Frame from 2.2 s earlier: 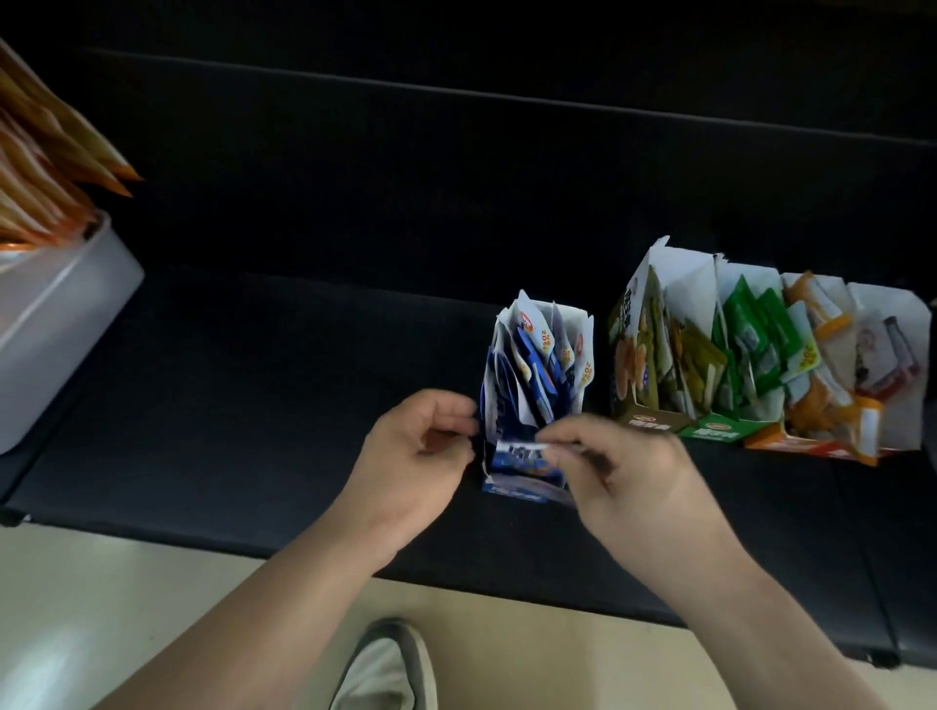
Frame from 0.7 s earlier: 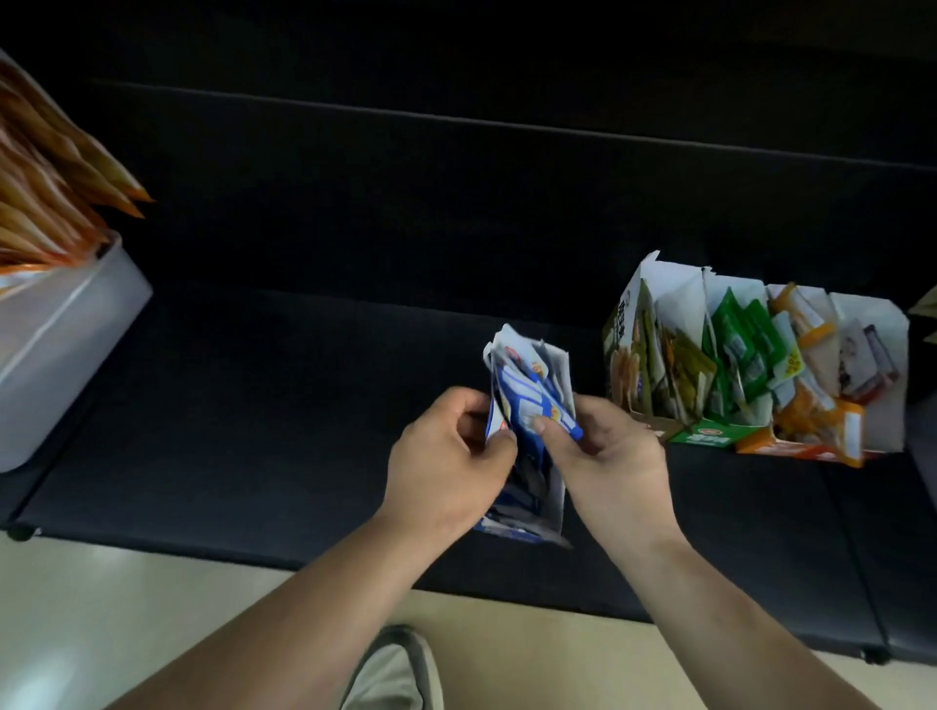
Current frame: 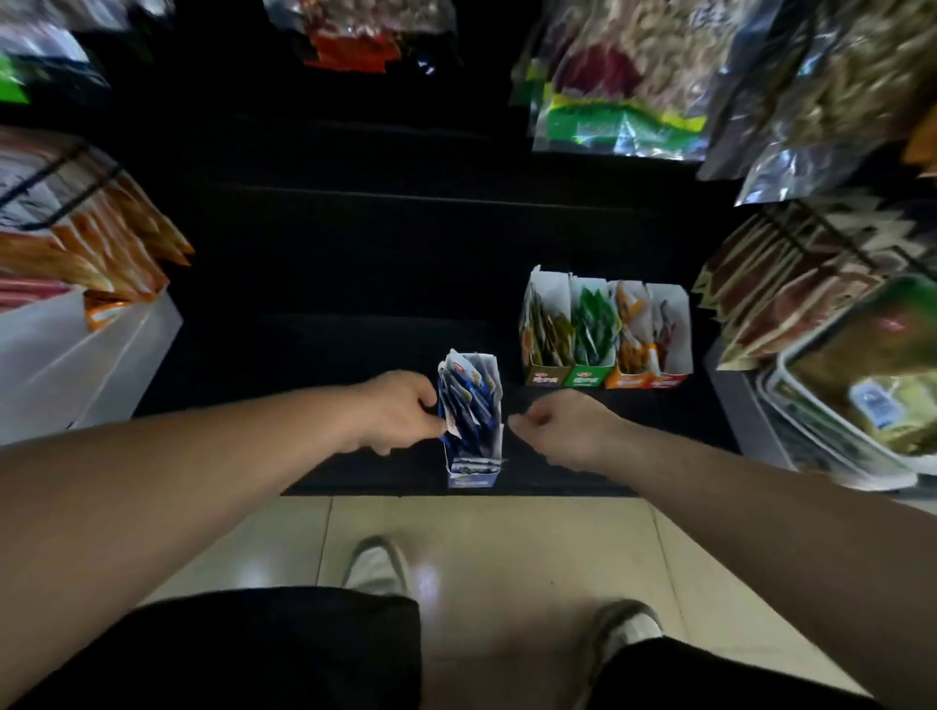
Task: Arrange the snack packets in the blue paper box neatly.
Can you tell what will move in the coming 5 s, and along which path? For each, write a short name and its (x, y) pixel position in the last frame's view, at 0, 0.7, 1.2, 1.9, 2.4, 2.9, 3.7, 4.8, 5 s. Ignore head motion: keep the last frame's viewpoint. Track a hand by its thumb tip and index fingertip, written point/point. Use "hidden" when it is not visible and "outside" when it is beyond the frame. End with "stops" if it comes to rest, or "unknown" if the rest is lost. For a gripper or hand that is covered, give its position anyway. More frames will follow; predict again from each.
blue paper snack box: (471, 425) (461, 410) stops
blue and white snack packet: hidden (444, 421) (418, 400) (487, 381) (467, 445) (459, 455) hidden hidden hidden
blue and white snack packet: hidden hidden hidden hidden hidden (440, 421) (481, 367) (468, 448) hidden
blue and white snack packet: hidden hidden hidden hidden hidden hidden hidden (446, 411) (430, 394)
left hand: (449, 424)/(435, 401) (442, 434)/(441, 440) (394, 378)/(394, 379) (425, 428)/(436, 414) (449, 425)/(446, 433) (442, 434)/(446, 440) (440, 405)/(434, 409) (442, 413)/(448, 427) (417, 382)/(411, 396)
right hand: (510, 411)/(534, 446) (454, 439)/(496, 426) (470, 414)/(505, 429) (510, 370)/(513, 374) (481, 442)/(475, 441) (459, 450)/(465, 470) (502, 369)/(499, 367) (489, 455)/(463, 443) (483, 455)/(462, 448)

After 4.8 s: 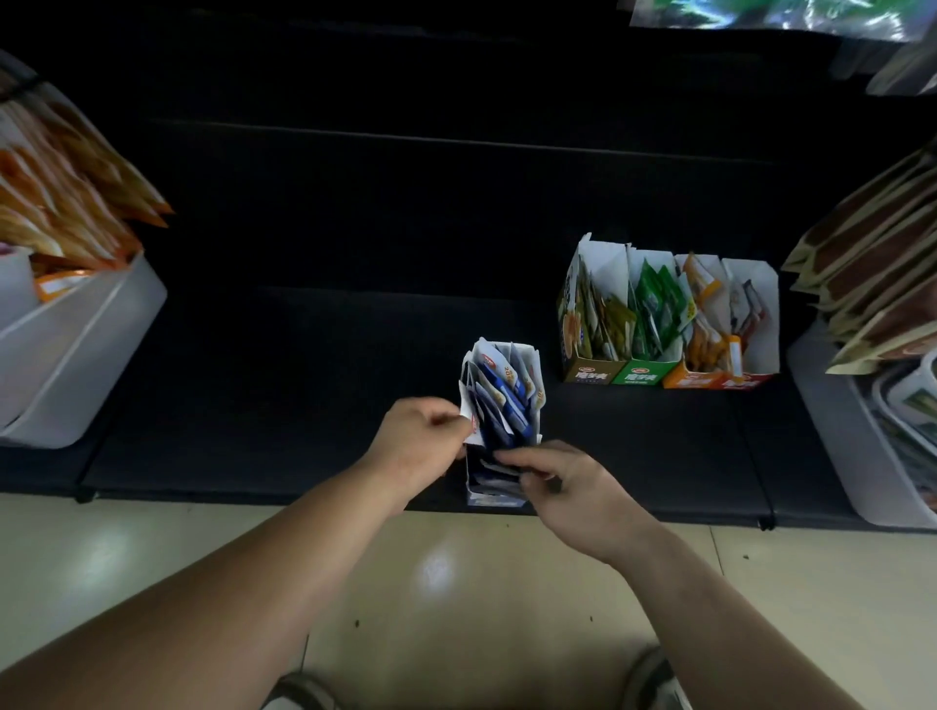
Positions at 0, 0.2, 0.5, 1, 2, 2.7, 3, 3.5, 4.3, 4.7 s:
blue and white snack packet: (471, 417) (451, 396) (440, 398) (531, 363) (507, 450) hidden hidden hidden hidden hidden
blue and white snack packet: hidden hidden hidden hidden hidden (489, 429) (488, 429) (479, 384) (508, 444) (491, 459)
left hand: (467, 420)/(474, 438) (435, 381)/(427, 399) (430, 345)/(433, 338) (528, 357)/(532, 335) (454, 409)/(470, 398) (497, 417)/(491, 444) (477, 421)/(485, 435) (441, 342)/(427, 344) (458, 432)/(471, 422) (468, 408)/(472, 426)
right hand: (526, 475)/(493, 459) (519, 476)/(491, 465) (492, 417)/(506, 390) (489, 415)/(492, 392) (532, 457)/(529, 459) (504, 469)/(512, 492) (546, 480)/(514, 478) (506, 402)/(509, 398) (530, 437)/(531, 438) (512, 467)/(496, 461)

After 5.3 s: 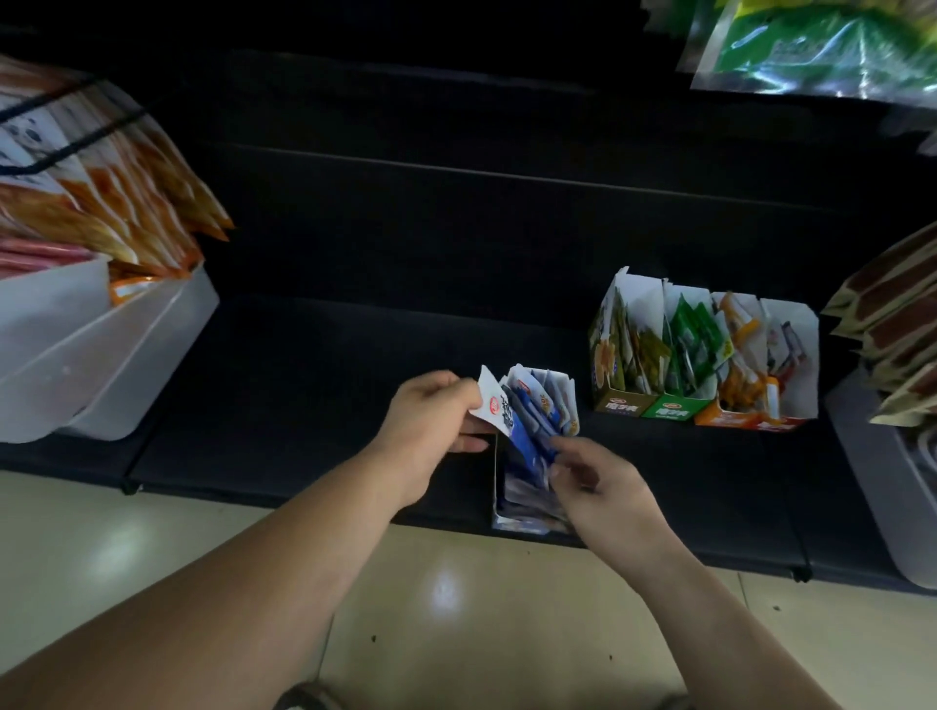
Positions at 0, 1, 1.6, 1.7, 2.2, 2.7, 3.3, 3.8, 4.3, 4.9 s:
blue and white snack packet: (511, 425) (569, 404) (526, 477) (524, 474) hidden hidden hidden hidden hidden hidden
blue and white snack packet: hidden hidden hidden hidden (520, 432) (519, 404) (553, 406) (530, 455) hidden hidden
left hand: (473, 401)/(482, 411) (540, 408)/(548, 393) (473, 447)/(487, 438) (483, 442)/(496, 440) (520, 426)/(523, 449) (502, 399)/(521, 405) (532, 420)/(531, 380) (485, 443)/(498, 437) (528, 422)/(522, 438) (534, 412)/(525, 431)
right hand: (556, 466)/(544, 435) (591, 396)/(582, 384) (546, 496)/(533, 477) (537, 492)/(527, 471) (541, 475)/(532, 446) (523, 449)/(532, 424) (581, 410)/(565, 413) (545, 454)/(527, 451) (545, 484)/(530, 462) (549, 447)/(546, 425)

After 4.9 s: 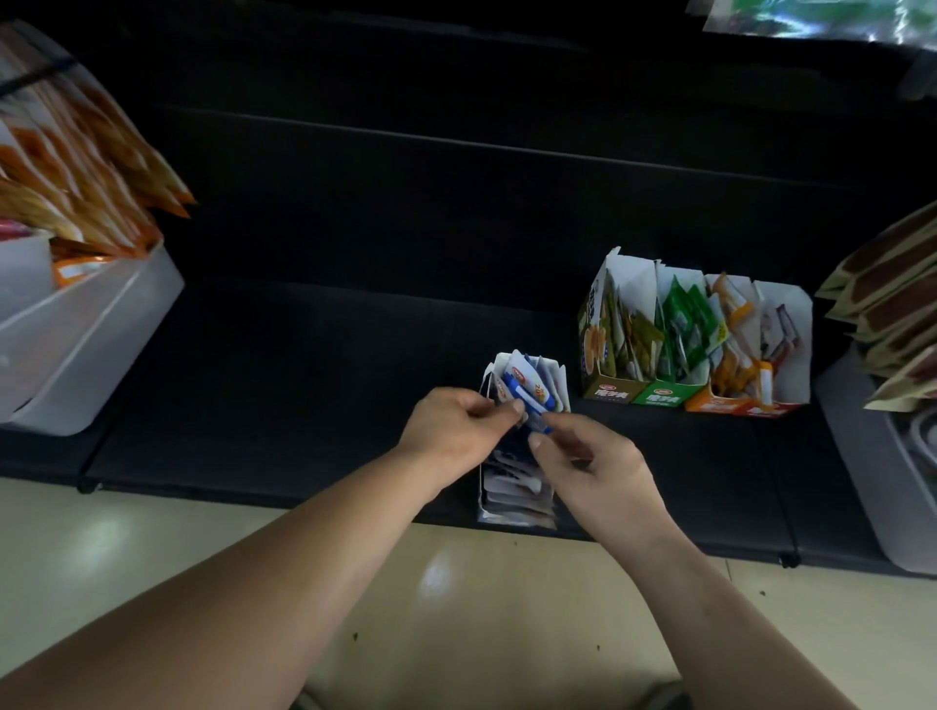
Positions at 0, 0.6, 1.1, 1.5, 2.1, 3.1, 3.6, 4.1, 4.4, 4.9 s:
blue and white snack packet: (520, 416) (500, 401) (544, 401) (537, 417) (506, 452) hidden hidden hidden hidden hidden
blue and white snack packet: hidden hidden hidden hidden (506, 413) (515, 420) (532, 401) (522, 391) (528, 363) (516, 433)
left hand: (522, 401)/(512, 422) (466, 363)/(481, 378) (525, 352)/(534, 374) (520, 406)/(530, 403) (488, 414)/(505, 389) (487, 445)/(500, 444) (506, 419)/(504, 400) (490, 362)/(493, 364) (505, 355)/(489, 280) (491, 437)/(494, 429)
right hand: (538, 439)/(535, 415) (519, 442)/(537, 399) (543, 422)/(531, 399) (538, 436)/(531, 410) (532, 451)/(525, 446) (542, 430)/(542, 425) (571, 380)/(578, 384) (548, 385)/(532, 408) (550, 382)/(572, 344) (533, 440)/(517, 427)

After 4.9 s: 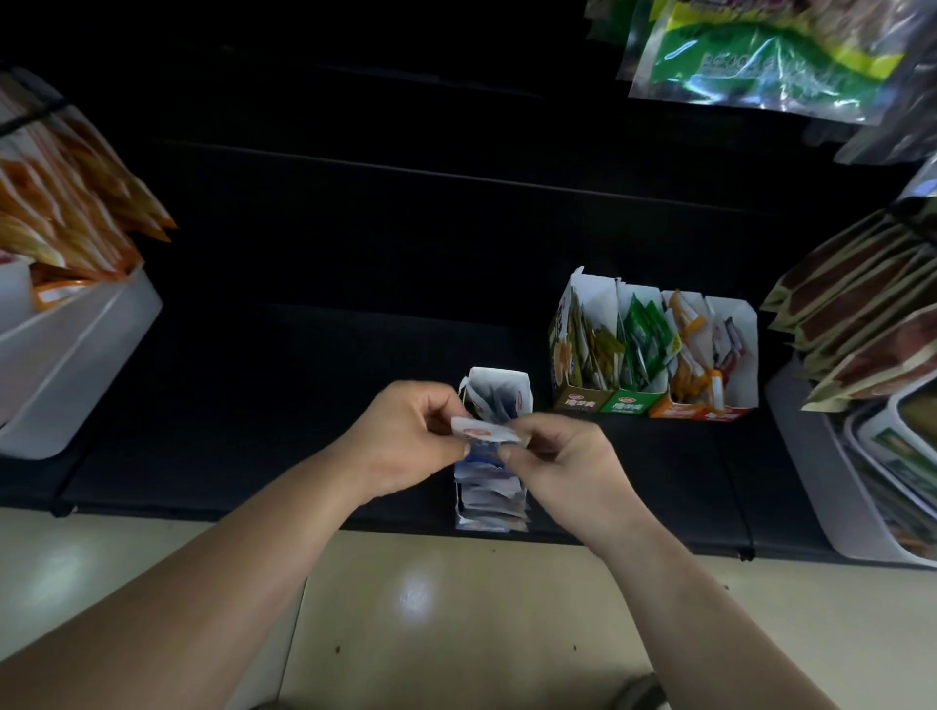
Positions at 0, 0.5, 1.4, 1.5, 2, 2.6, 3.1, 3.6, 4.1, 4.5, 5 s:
blue and white snack packet: hidden (480, 442) (513, 424) (530, 446) (514, 392) (487, 452) hidden hidden hidden hidden hidden
blue and white snack packet: hidden hidden hidden hidden hidden (481, 416) (484, 419) (489, 404) (504, 459) hidden hidden
left hand: (465, 445)/(467, 437) (451, 441)/(467, 418) (494, 413)/(504, 418) (500, 437)/(513, 436) (478, 398)/(490, 392) (451, 410)/(465, 399) (471, 420)/(470, 417) (467, 370)/(460, 368) (500, 454)/(501, 452) (475, 406)/(486, 375) (479, 392)/(481, 408)
right hand: (504, 446)/(488, 435) (499, 487)/(490, 469) (545, 400)/(527, 422) (524, 430)/(528, 435) (534, 390)/(538, 381) (517, 483)/(500, 456) (496, 462)/(488, 446) (532, 418)/(536, 388) (520, 476)/(499, 449) (510, 457)/(498, 446) (518, 446)/(503, 436)

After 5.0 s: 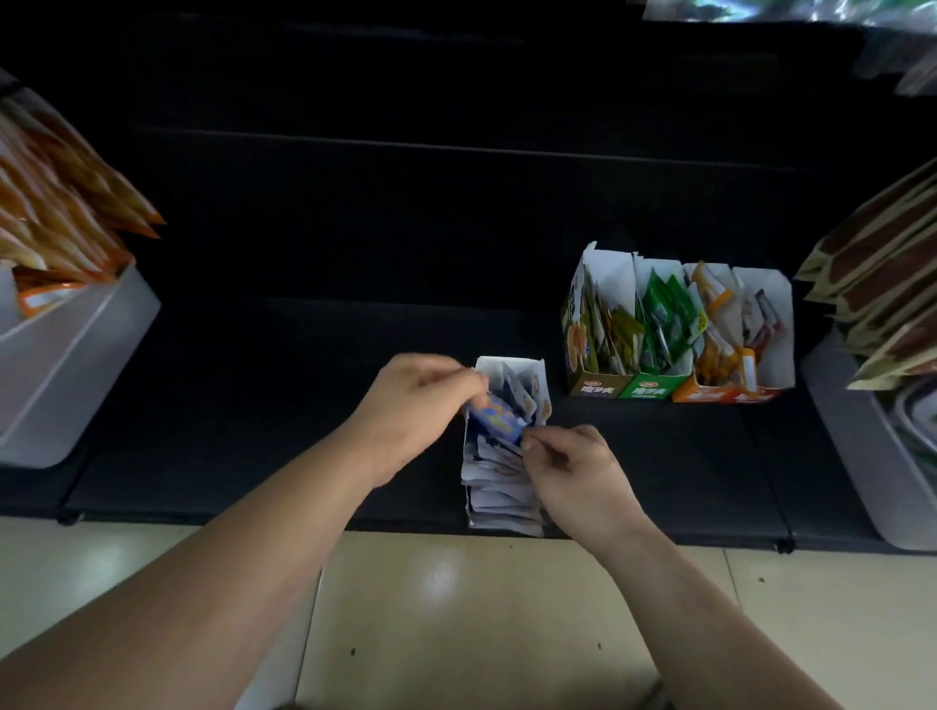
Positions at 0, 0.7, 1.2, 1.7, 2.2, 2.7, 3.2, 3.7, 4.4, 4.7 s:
blue paper snack box: (507, 447) (507, 447) (507, 447) (507, 447) (507, 447) (507, 447) (506, 444) (511, 441) (516, 462) (516, 463)
blue and white snack packet: (498, 420) (518, 371) (516, 425) (506, 442) hidden hidden hidden hidden hidden hidden
blue and white snack packet: hidden hidden hidden (502, 405) (506, 393) (512, 424) hidden hidden hidden hidden
blue and white snack packet: hidden hidden (530, 395) (530, 395) (546, 383) (524, 380) (496, 416) hidden hidden hidden
left hand: (484, 383)/(487, 401) (452, 402)/(454, 368) (464, 408)/(476, 392) (485, 394)/(500, 365) (488, 362)/(496, 360) (504, 412)/(515, 403) (473, 515)/(484, 401) (491, 520)/(504, 467) (482, 500)/(497, 438) (463, 498)/(495, 463)
right hand: (530, 440)/(514, 429) (568, 360)/(577, 357) (550, 428)/(549, 433) (534, 450)/(512, 443) (564, 396)/(555, 406) (555, 374)/(539, 374) (522, 436)/(506, 411) (521, 436)/(510, 405) (544, 461)/(529, 419) (518, 443)/(497, 417)

